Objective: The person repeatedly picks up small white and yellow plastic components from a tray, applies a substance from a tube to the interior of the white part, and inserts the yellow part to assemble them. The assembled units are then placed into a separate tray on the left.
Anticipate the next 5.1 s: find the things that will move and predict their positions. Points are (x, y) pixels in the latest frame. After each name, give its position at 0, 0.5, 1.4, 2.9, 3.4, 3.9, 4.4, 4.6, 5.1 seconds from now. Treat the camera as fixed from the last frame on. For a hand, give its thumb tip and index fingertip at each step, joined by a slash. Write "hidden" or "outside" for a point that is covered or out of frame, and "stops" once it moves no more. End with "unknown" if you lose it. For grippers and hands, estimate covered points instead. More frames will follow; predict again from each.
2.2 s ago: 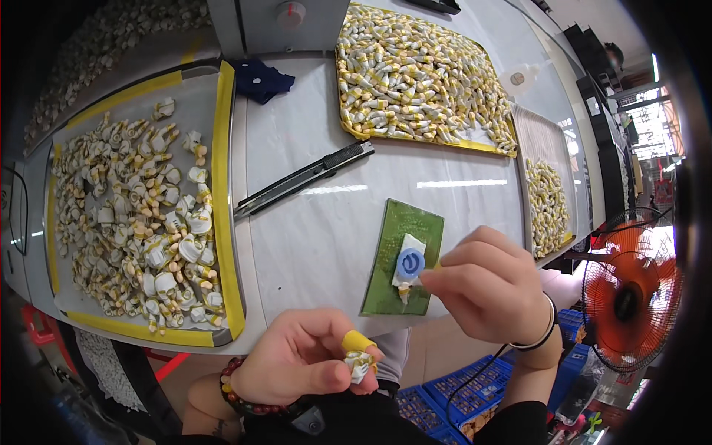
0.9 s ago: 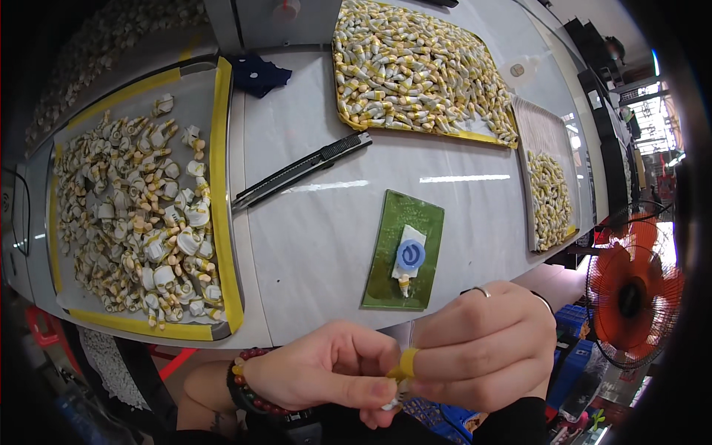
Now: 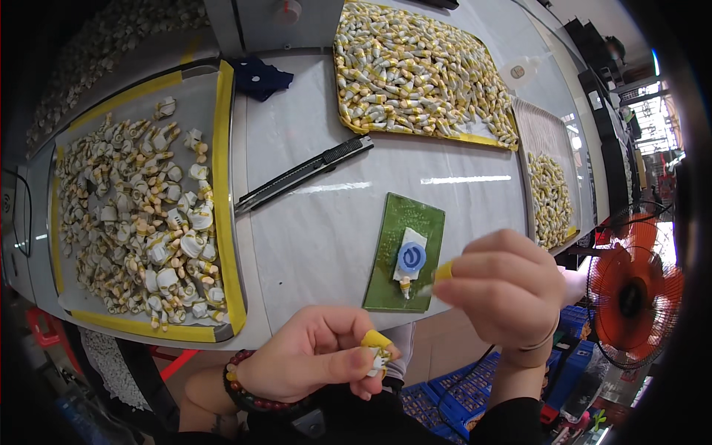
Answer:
white and yellow plastic figurine body: (378, 360) (377, 357) (387, 379) (388, 380) (381, 386) (345, 387) (341, 391) (343, 399) (337, 403)
small white and yellow plastic limb: hidden hidden hidden (404, 387) (405, 398) (351, 401) (349, 410) (354, 417) (353, 421)
small white and yellow plastic limb: hidden hidden hidden hidden hidden (545, 189) (497, 267) (438, 275) (421, 266)
left hand: (365, 350)/(384, 356) (360, 346)/(385, 354) (369, 368)/(384, 373) (389, 410)/(393, 362) (388, 414)/(387, 366) (343, 403)/(349, 370) (336, 422)/(360, 375) (337, 426)/(356, 381) (333, 430)/(358, 385)
right hand: (457, 306)/(450, 286) (445, 290)/(439, 271) (419, 363)/(407, 365) (428, 377)/(419, 371) (457, 388)/(457, 381) (548, 195)/(550, 185) (508, 267)/(510, 257) (456, 287)/(452, 278) (447, 277)/(437, 262)

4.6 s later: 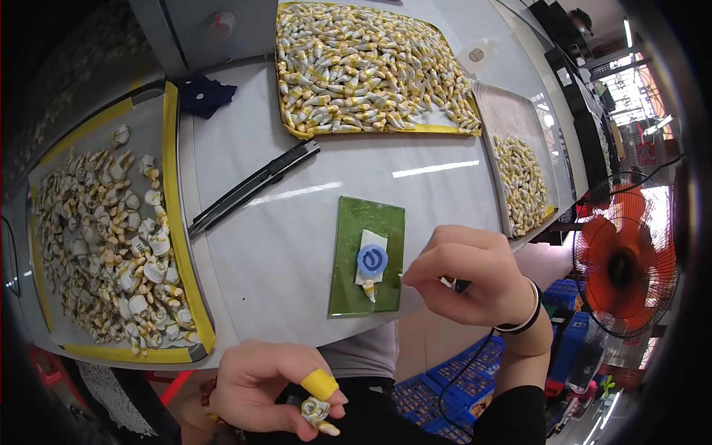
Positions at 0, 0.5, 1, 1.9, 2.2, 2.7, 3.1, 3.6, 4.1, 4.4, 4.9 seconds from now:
white and yellow plastic figurine body: (315, 411) (310, 414) (317, 411) (356, 410) (361, 411) (362, 426) (326, 395) (339, 385) (344, 387) (346, 384) (348, 382)
small white and yellow plastic limb: (328, 427) (329, 431) (339, 425) (375, 418) (363, 417) (345, 415) (331, 413) (328, 398) (335, 406) (334, 395) (338, 390)
small white and yellow plastic limb: (403, 276) (385, 268) (384, 272) (363, 400) (359, 400) (353, 400) (348, 400) (350, 397) (358, 401) (359, 398) (361, 392)
left hand: (311, 438)/(328, 391) (311, 440)/(329, 396) (326, 430)/(324, 389) (363, 409)/(351, 393) (356, 404)/(350, 391) (342, 410)/(354, 404) (334, 408)/(340, 375) (347, 395)/(335, 365) (354, 398)/(336, 376) (354, 401)/(341, 373) (357, 392)/(340, 368)
right hand: (425, 285)/(417, 278) (414, 276)/(400, 263) (413, 287)/(401, 274) (386, 400)/(380, 395) (387, 399)/(380, 402) (382, 414)/(394, 416) (371, 400)/(368, 391) (356, 383)/(362, 375) (364, 392)/(366, 390) (380, 392)/(375, 383) (366, 386)/(365, 387)

